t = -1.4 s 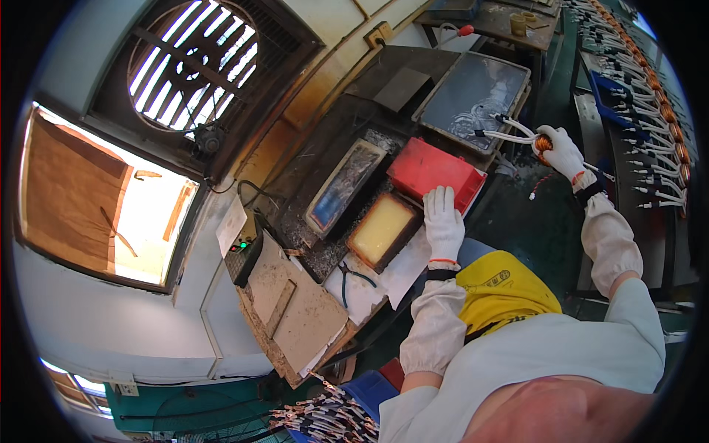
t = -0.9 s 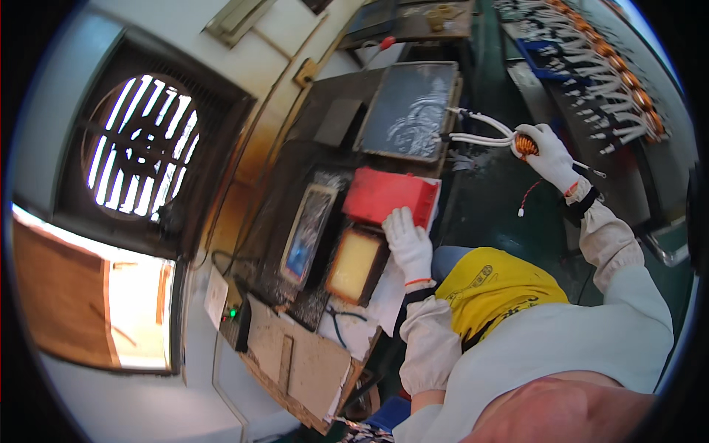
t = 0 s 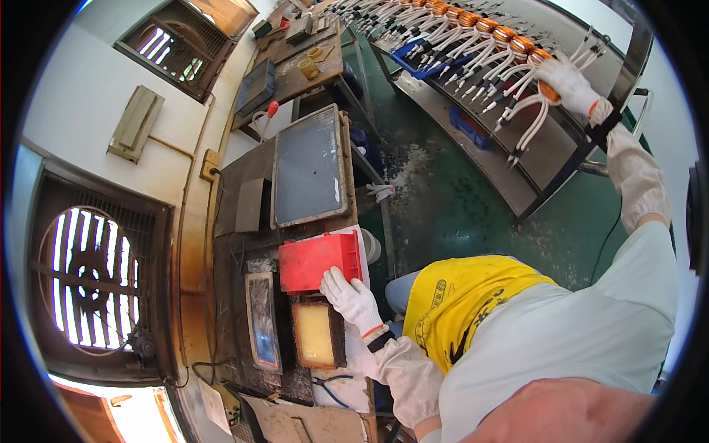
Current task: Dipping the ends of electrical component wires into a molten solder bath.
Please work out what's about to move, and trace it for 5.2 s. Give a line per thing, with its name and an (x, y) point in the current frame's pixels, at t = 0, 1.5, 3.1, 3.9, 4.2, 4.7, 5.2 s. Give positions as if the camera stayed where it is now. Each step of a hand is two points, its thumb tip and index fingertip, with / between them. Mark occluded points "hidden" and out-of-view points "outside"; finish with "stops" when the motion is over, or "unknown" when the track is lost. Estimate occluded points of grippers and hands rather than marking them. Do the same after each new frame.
copper coil with white wire leads: (549, 89) (558, 76) (554, 73) (562, 80) (559, 74) stops
right hand: (548, 92)/(539, 78) (564, 68)/(560, 59) (542, 81)/(559, 59) (572, 74)/(577, 74) (549, 75)/(562, 61) (537, 84)/(560, 60) (540, 86)/(558, 59)

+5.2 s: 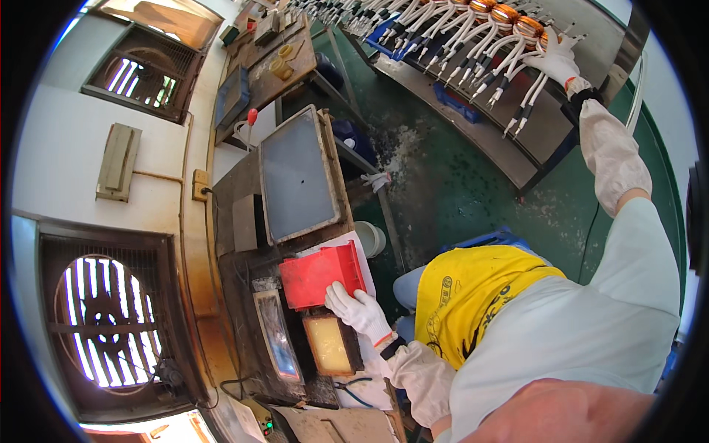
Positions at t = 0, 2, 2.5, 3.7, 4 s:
left hand: (355, 293)/(336, 283) (463, 385)/(450, 402) (467, 382)/(452, 398) (473, 377)/(461, 387) (471, 379)/(458, 390)
right hand: (529, 57)/(546, 26) (359, 308)/(345, 311) (305, 251)/(305, 242) (315, 414)/(314, 413) (311, 420)/(310, 419)

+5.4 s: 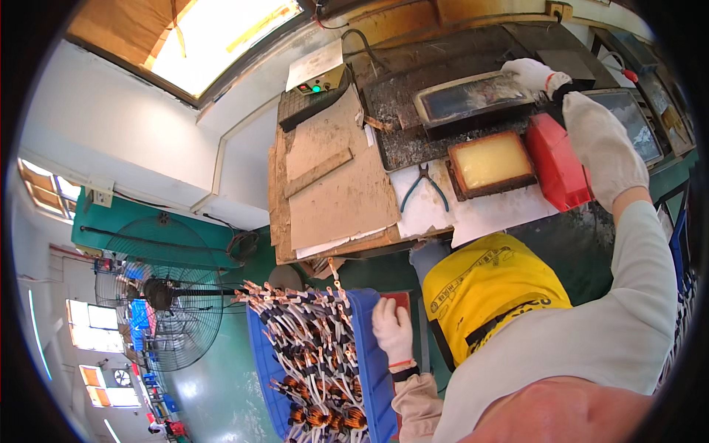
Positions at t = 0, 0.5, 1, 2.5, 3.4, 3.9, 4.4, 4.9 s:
thin metal scraper strip: hidden hidden hidden hidden (446, 84) (460, 86) (447, 88) (436, 87)
left hand: (400, 310)/(392, 303) (362, 318)/(330, 315) stops
right hand: (515, 78)/(506, 72) (560, 144)/(556, 141) (559, 138)/(555, 132) (562, 87)/(560, 90) (446, 59)/(444, 67) (457, 66)/(456, 73) (443, 71)/(442, 79) (444, 61)/(441, 66)

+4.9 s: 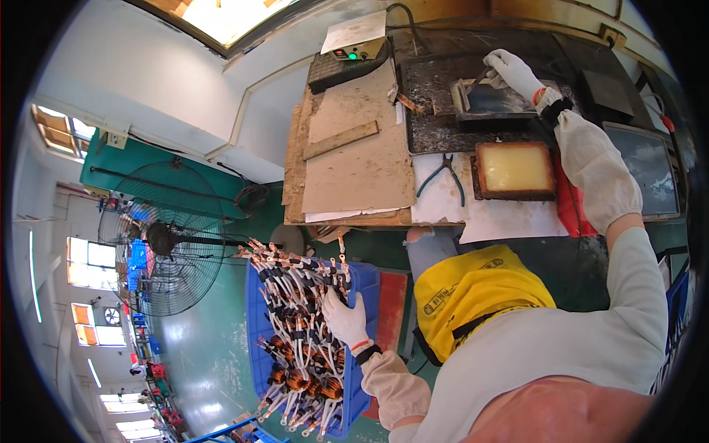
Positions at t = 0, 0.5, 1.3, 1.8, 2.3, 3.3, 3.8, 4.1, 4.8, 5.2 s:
thin metal scraper strip: (476, 81) (475, 83) (527, 84) (550, 89) (564, 76) (487, 74) (526, 78) (545, 84) (496, 101) (538, 98)
right hand: (490, 58)/(485, 62) (484, 64)/(482, 68) (535, 67)/(532, 70) (564, 72)/(560, 75) (572, 64)/(569, 67) (514, 57)/(509, 57) (559, 66)/(555, 66) (575, 69)/(571, 69) (520, 97)/(510, 96) (557, 93)/(549, 91)

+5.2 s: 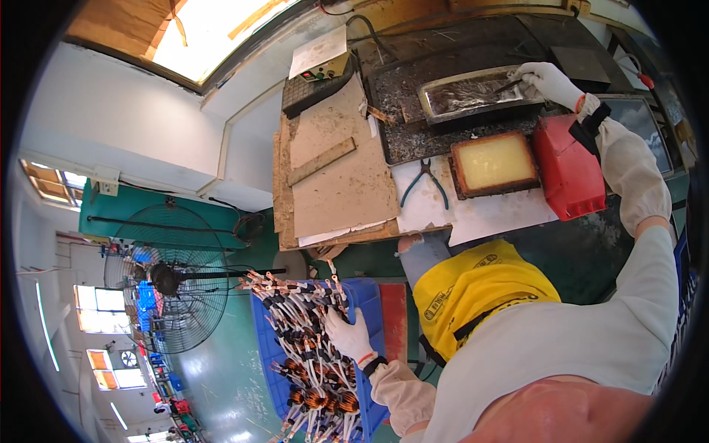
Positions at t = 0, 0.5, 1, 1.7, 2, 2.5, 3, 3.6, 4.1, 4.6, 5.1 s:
thin metal scraper strip: (506, 86) (520, 71) (463, 100) (512, 92) (529, 86) (524, 79) (534, 81) (523, 84) (531, 81) (522, 75) (519, 57)
right hand: (525, 77)/(517, 76) (542, 65)/(533, 64) (488, 89)/(478, 89) (533, 86)/(525, 83) (550, 79)/(542, 77) (547, 73)/(539, 71) (554, 74)/(545, 73) (546, 75)/(537, 71) (544, 69)/(539, 69) (532, 62)/(527, 62) (527, 45)/(523, 45)

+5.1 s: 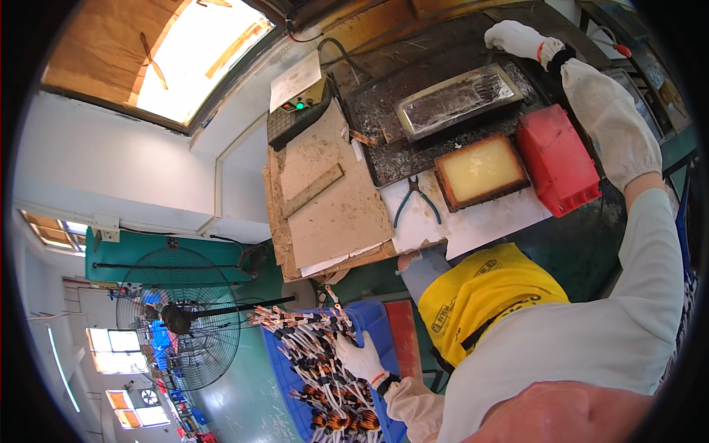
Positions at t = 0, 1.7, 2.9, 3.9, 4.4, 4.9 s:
thin metal scraper strip: (491, 56) (492, 55) (522, 50) (531, 60) (526, 55) (536, 61)
right hand: (497, 42)/(493, 43) (511, 33)/(507, 34) (525, 36)/(520, 39) (547, 40)/(542, 40) (533, 39)/(528, 41) (552, 40)/(547, 41)

